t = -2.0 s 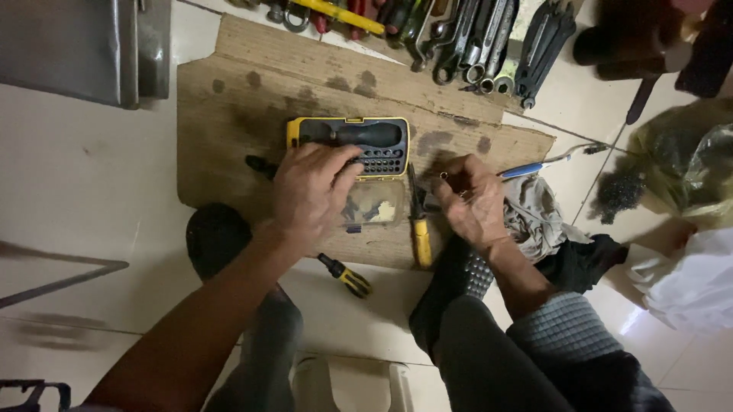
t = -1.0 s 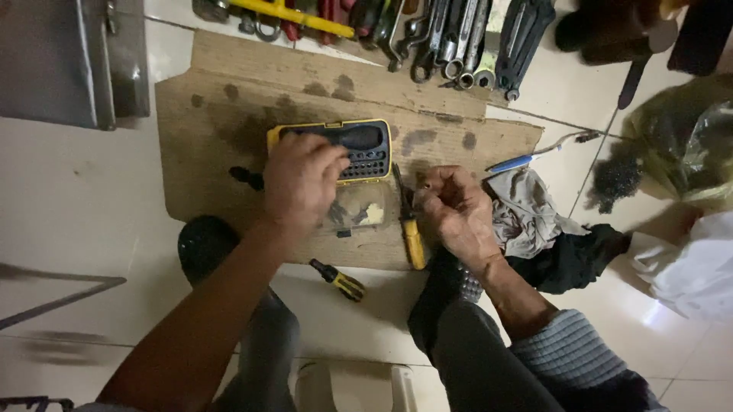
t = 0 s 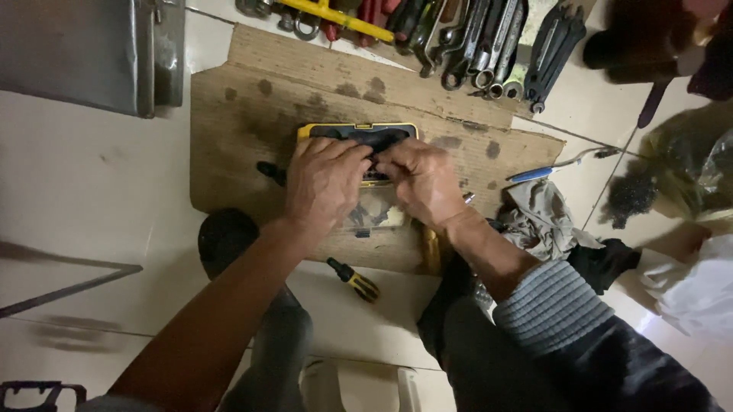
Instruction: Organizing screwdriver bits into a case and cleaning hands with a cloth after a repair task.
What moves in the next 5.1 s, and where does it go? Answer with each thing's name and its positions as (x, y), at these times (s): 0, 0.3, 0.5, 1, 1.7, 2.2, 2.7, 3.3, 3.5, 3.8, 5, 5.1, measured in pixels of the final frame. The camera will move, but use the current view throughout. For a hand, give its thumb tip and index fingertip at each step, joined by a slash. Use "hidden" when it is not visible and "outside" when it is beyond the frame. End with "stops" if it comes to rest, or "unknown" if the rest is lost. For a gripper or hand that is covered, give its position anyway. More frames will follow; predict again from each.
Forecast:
small metal socket: hidden hidden hidden (454, 192) (431, 172) (397, 160) (393, 161) hidden hidden hidden hidden hidden
left hand: (372, 162)/(371, 149) (372, 158)/(370, 153) (373, 162)/(370, 156) (381, 157)/(367, 151) (377, 165)/(372, 152) (375, 166)/(370, 152) (377, 165)/(369, 152) (374, 169)/(371, 153) (375, 168)/(370, 154) (377, 171)/(371, 153) (393, 168)/(382, 151) (395, 168)/(383, 152)
right hand: (386, 162)/(378, 163) (390, 164)/(379, 156) (397, 162)/(388, 148) (466, 205)/(474, 195) (425, 179)/(425, 162) (395, 167)/(397, 154) (393, 164)/(394, 157) (389, 164)/(393, 160) (386, 160)/(390, 157) (389, 161)/(391, 153) (398, 161)/(395, 156) (402, 160)/(397, 159)

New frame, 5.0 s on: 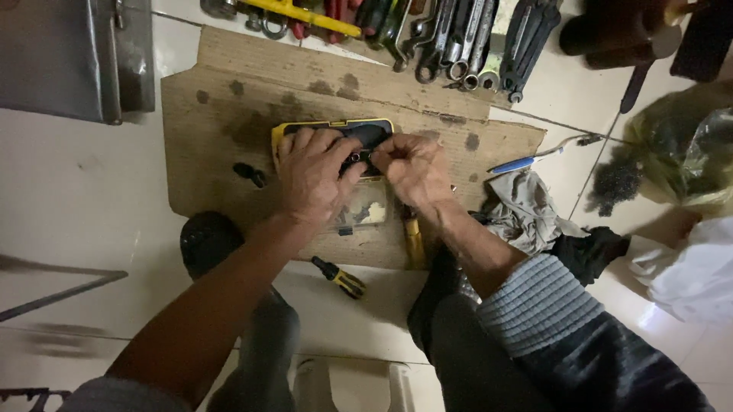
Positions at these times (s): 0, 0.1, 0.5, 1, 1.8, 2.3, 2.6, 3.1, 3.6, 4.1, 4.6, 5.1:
left hand: (369, 165)/(359, 148) (371, 165)/(359, 148) (370, 163)/(363, 148) (363, 167)/(355, 148) (362, 166)/(350, 151) (366, 157)/(353, 150) (369, 156)/(352, 151) (365, 176)/(357, 144) stops
right hand: (374, 157)/(371, 152) (377, 157)/(373, 156) (376, 158)/(370, 155) (366, 164)/(367, 162) (370, 158)/(366, 153) (430, 208)/(442, 192) (444, 209)/(454, 181) (456, 209)/(462, 184) (449, 195)/(457, 183) (450, 211)/(457, 203) (442, 204)/(448, 190) (442, 199)/(449, 191)

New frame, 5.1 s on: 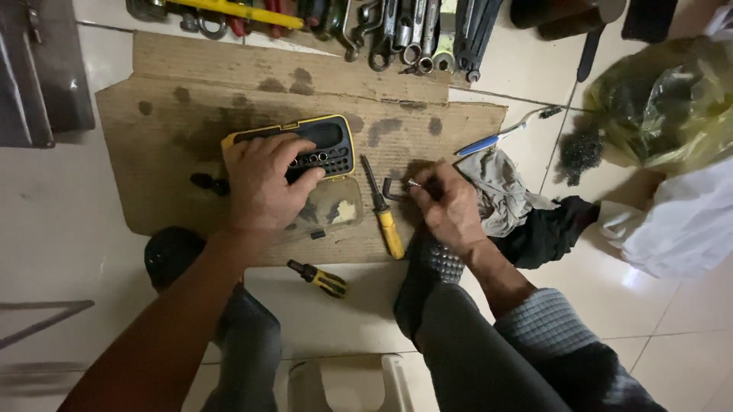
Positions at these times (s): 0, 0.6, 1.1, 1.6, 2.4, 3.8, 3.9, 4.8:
small metal socket: (413, 183) (377, 192) (362, 173) hidden hidden (333, 156) stops
left hand: (324, 171)/(313, 145) (373, 185)/(377, 185) (339, 186)/(333, 178) (301, 171)/(295, 158) (302, 167)/(297, 159) stops
right hand: (411, 189)/(417, 180) (376, 204)/(384, 180) (362, 175)/(364, 166) (333, 158)/(335, 157) (338, 166)/(340, 149) (340, 160)/(342, 150) (342, 159)/(341, 151) (342, 159)/(347, 154)

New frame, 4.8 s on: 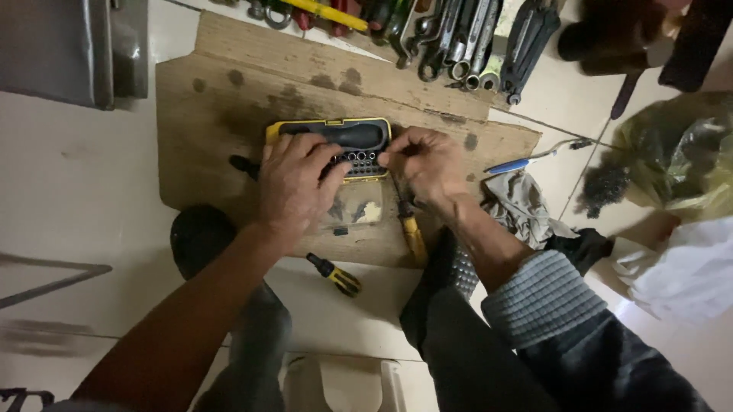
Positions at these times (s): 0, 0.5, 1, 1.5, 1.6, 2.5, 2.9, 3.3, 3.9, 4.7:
dark L-shaped hex key: hidden hidden hidden hidden hidden hidden (429, 207) (425, 203) (418, 198) (431, 186)
left hand: (348, 163)/(338, 151) (344, 160)/(338, 151) (353, 167)/(348, 149) (355, 164)/(350, 154) (356, 163)/(351, 154) (368, 155)/(352, 144) (369, 165)/(352, 153) (376, 158)/(354, 151) (257, 168)/(242, 154) (383, 230)/(383, 196)
right hand: (380, 161)/(384, 156) (382, 161)/(397, 156) (385, 170)/(399, 153) (357, 159)/(390, 142) (354, 158)/(388, 140) (418, 191)/(435, 177) (508, 215)/(525, 202) (380, 218)/(399, 194) (410, 227)/(426, 201) (426, 202)/(431, 195)

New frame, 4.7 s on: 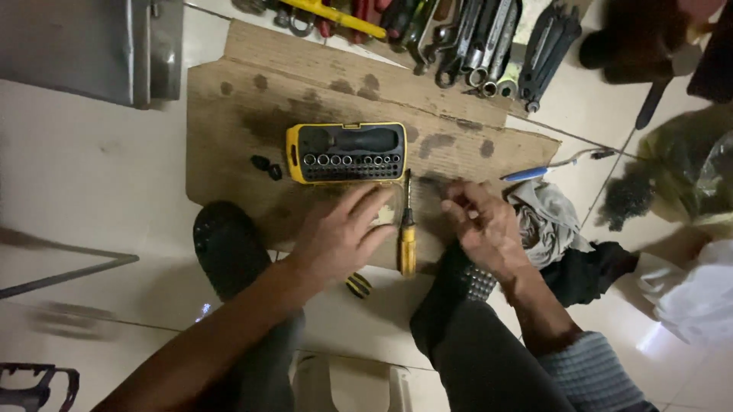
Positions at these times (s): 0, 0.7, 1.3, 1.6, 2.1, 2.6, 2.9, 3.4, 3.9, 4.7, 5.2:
black and yellow ratchet driver handle: (356, 284) hidden hidden hidden (350, 280) (354, 261) (358, 160) (357, 142) stops
left hand: (394, 230)/(395, 197) (398, 277)/(404, 265) (389, 274)/(395, 259) (378, 277)/(382, 259) (342, 276)/(338, 265) (341, 261)/(336, 256) (342, 176)/(337, 154) (336, 148)/(334, 123) (314, 177)/(278, 155) (306, 184)/(277, 160) (336, 173)/(309, 180)
right hand: (439, 205)/(445, 199) (505, 97)/(500, 106) outside (524, 73)/(531, 59) (368, 284)/(388, 272) (373, 281)/(369, 259) (394, 202)/(384, 163) (389, 144)/(386, 138) (388, 184)/(405, 170) (382, 198)/(388, 196) (388, 160)/(378, 148)

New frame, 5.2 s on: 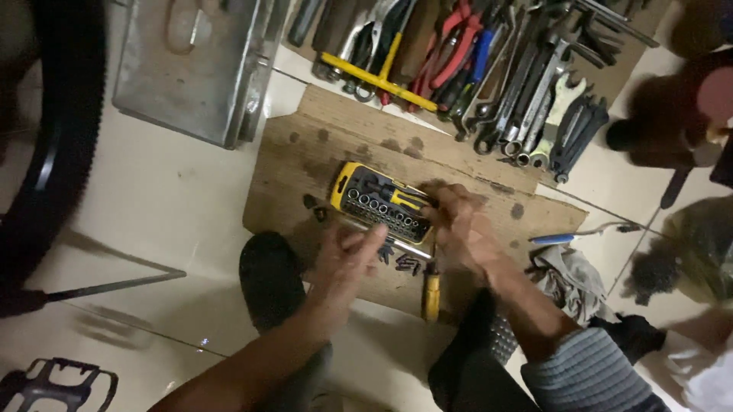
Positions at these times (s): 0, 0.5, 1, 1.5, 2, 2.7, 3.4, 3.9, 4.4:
yellow bit case with clear lid: (386, 208) (385, 201) (386, 151) outside outside (343, 20) stops
stained grey cloth: (569, 284) (569, 284) (569, 284) (569, 284) (567, 287) (554, 306) outside hidden hidden
left hand: (385, 220)/(354, 222) (413, 188)/(384, 193) (429, 195)/(343, 137) (400, 62)/outside (416, 7)/outside (522, 308)/(522, 247) outside unknown
right hand: (427, 212)/(418, 199) (404, 225)/(416, 206) (388, 226)/(396, 202) (461, 236)/(444, 233) (550, 315)/(588, 294) (613, 358)/(615, 321) outside unknown

